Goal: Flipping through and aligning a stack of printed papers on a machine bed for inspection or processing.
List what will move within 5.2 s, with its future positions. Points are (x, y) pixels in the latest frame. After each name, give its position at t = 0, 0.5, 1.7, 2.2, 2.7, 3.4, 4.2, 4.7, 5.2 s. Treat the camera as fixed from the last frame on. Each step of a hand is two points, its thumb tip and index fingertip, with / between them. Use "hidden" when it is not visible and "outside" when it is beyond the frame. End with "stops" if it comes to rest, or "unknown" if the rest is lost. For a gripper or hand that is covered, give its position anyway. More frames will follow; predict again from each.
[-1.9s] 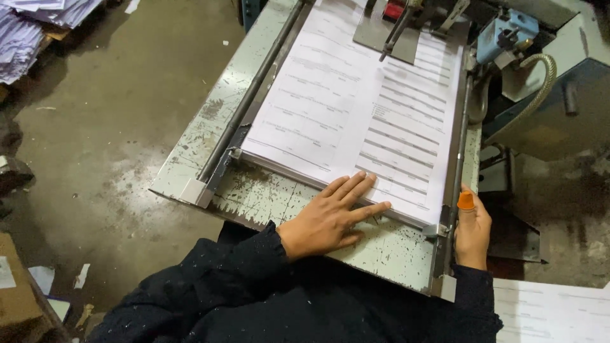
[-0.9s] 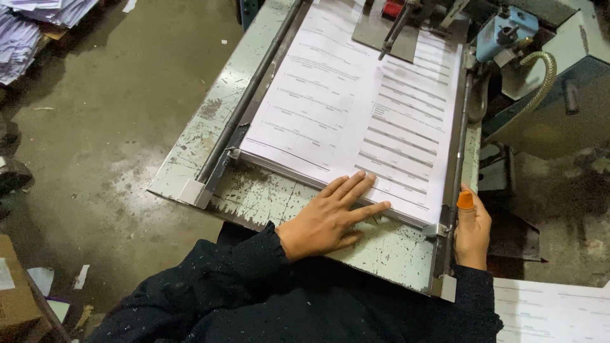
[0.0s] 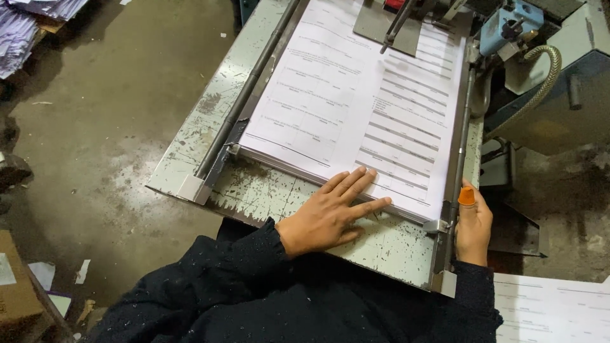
stack of printed paper sheets: (356, 100) (356, 98) (357, 81) (363, 84) (362, 87) (363, 92) (370, 95) stops
left hand: (360, 232)/(389, 200) (360, 231)/(389, 199) (362, 213)/(391, 172) (370, 205)/(394, 171) (362, 216)/(391, 175) (361, 228)/(393, 195) (371, 228)/(397, 197) (371, 228)/(397, 196) (381, 244)/(396, 197)

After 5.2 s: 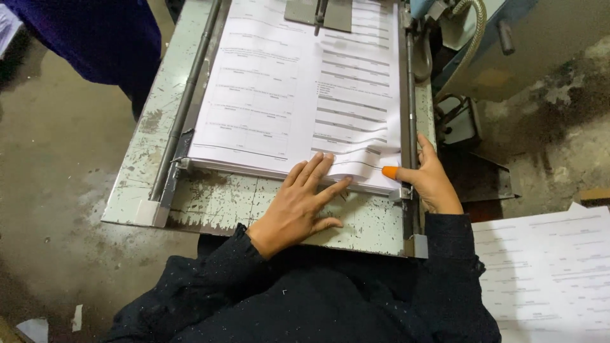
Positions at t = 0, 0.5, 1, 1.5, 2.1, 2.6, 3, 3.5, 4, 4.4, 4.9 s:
left hand: (347, 227)/(353, 179) (342, 223)/(339, 180) (337, 221)/(338, 181) (336, 221)/(338, 181) (335, 220)/(339, 180) (335, 219)/(339, 179) (335, 219)/(339, 180) (336, 219)/(340, 179) (336, 218)/(344, 171) (340, 218)/(348, 172) (346, 221)/(352, 177)
right hand: (386, 180)/(418, 135) (423, 159)/(419, 145) (428, 161)/(422, 146) (424, 160)/(421, 146) (421, 161)/(420, 147) (425, 159)/(422, 146) (420, 160)/(421, 145) (421, 159)/(419, 146) (402, 170)/(421, 142) (397, 182)/(425, 134) (383, 170)/(422, 137)

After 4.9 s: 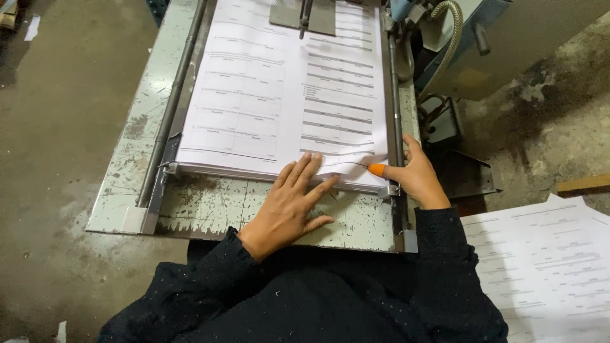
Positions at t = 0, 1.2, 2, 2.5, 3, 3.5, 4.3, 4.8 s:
right hand: (370, 168)/(406, 135) (374, 176)/(404, 132) (356, 169)/(399, 128) (364, 176)/(402, 133) (365, 174)/(402, 132) (372, 176)/(404, 136) (360, 168)/(396, 131) (359, 166)/(393, 131)

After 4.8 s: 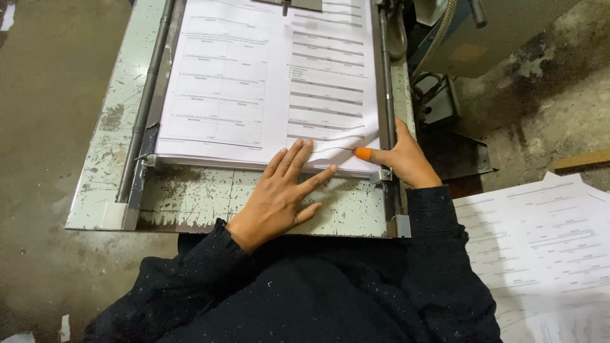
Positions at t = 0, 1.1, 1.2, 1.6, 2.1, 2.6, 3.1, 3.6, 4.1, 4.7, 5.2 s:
stack of printed paper sheets: (275, 78) (279, 84) (279, 84) (277, 85) (278, 86) (278, 86) (279, 88) (272, 80) (262, 79) (261, 83) (260, 84)
left hand: (323, 203)/(337, 166) (323, 203)/(338, 167) (323, 203)/(338, 167) (322, 203)/(337, 166) (322, 203)/(338, 167) (321, 202)/(338, 166) (320, 202)/(337, 165) (316, 206)/(335, 167) (320, 207)/(328, 167) stops
right hand: (348, 152)/(385, 113) (355, 159)/(392, 120) (352, 156)/(390, 119) (355, 159)/(389, 116) (347, 153)/(383, 117) (354, 154)/(387, 117) (355, 159)/(388, 117) (400, 142)/(409, 128) (416, 137)/(406, 133) outside outside

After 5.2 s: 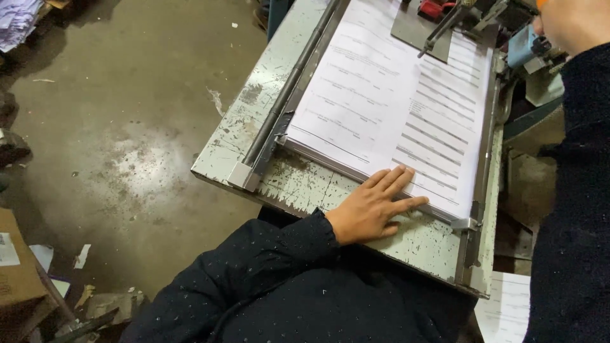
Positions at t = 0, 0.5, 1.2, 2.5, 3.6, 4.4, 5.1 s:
stack of printed paper sheets: (398, 105) (396, 103) (407, 105) (412, 107) (413, 110) (424, 104) (419, 119)
left hand: (408, 229)/(428, 195) (407, 228)/(430, 194) (399, 222)/(436, 196) (407, 226)/(439, 195) (403, 209)/(438, 193) (390, 183)/(398, 169) (379, 176)/(377, 164)
right hand: (545, 4)/(544, 32) (493, 154)/(501, 132) (517, 207)/(505, 190) (523, 202)/(503, 196) (502, 198)/(499, 192) (455, 208)/(457, 198) (395, 208)/(396, 195)

